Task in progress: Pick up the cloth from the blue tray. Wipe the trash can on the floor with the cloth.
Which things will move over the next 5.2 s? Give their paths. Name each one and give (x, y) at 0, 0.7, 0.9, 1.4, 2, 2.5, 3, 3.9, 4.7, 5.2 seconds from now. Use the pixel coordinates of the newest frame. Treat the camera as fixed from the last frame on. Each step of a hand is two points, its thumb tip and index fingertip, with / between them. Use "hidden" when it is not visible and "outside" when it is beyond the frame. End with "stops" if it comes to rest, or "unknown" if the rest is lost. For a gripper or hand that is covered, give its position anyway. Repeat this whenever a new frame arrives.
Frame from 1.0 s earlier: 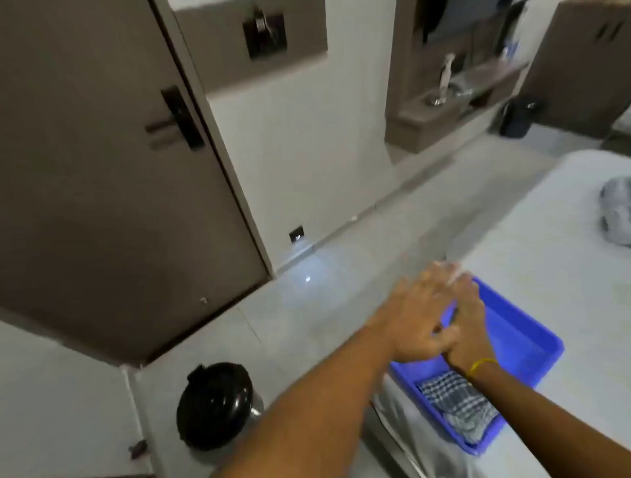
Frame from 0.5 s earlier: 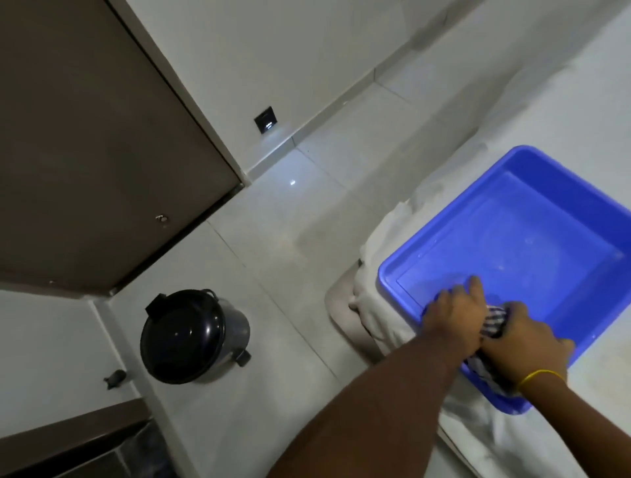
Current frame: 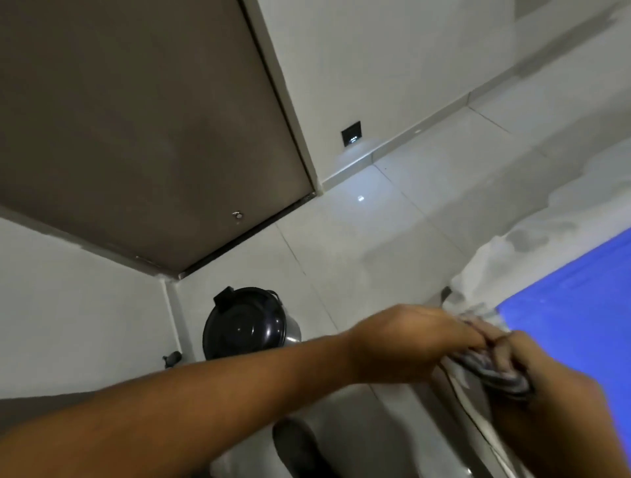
checkered cloth: (490, 367) (314, 347) (303, 338) (292, 302) (266, 302) (250, 305) (264, 302) (256, 310) (261, 301) (256, 326)
gray pedal trash can with black lid: (250, 327) (250, 341) (254, 342) (252, 332) (254, 331) (237, 335) (223, 334) (205, 321) (191, 326) (194, 323)
left hand: (429, 356)/(464, 345) (289, 329)/(279, 326) (289, 330)/(281, 329) (259, 303)/(259, 307) (245, 298)/(249, 304) (213, 296)/(220, 301) (187, 296)/(194, 299) (164, 288)/(159, 294) (150, 307)/(147, 310) (153, 301)/(149, 304)
right hand: (472, 382)/(488, 378) (315, 344)/(308, 334) (297, 335)/(294, 319) (283, 303)/(280, 292) (255, 307)/(250, 295) (242, 309)/(238, 295) (252, 305)/(253, 289) (247, 319)/(251, 303) (252, 306)/(256, 297) (247, 330)/(243, 319)

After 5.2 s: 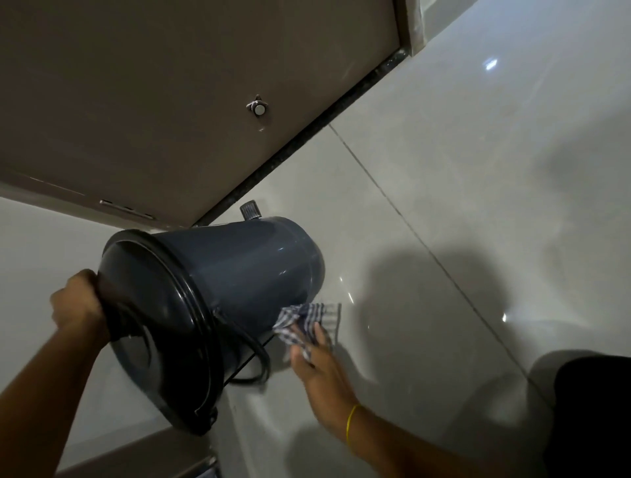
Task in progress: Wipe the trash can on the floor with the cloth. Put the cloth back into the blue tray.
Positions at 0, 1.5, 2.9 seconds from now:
checkered cloth: (308, 325) (440, 257) hidden
gray pedal trash can with black lid: (202, 310) (290, 323) hidden
left hand: (91, 281)/(101, 284) (229, 237)/(243, 259) unknown
right hand: (285, 343)/(272, 320) (424, 203)/(456, 225) unknown

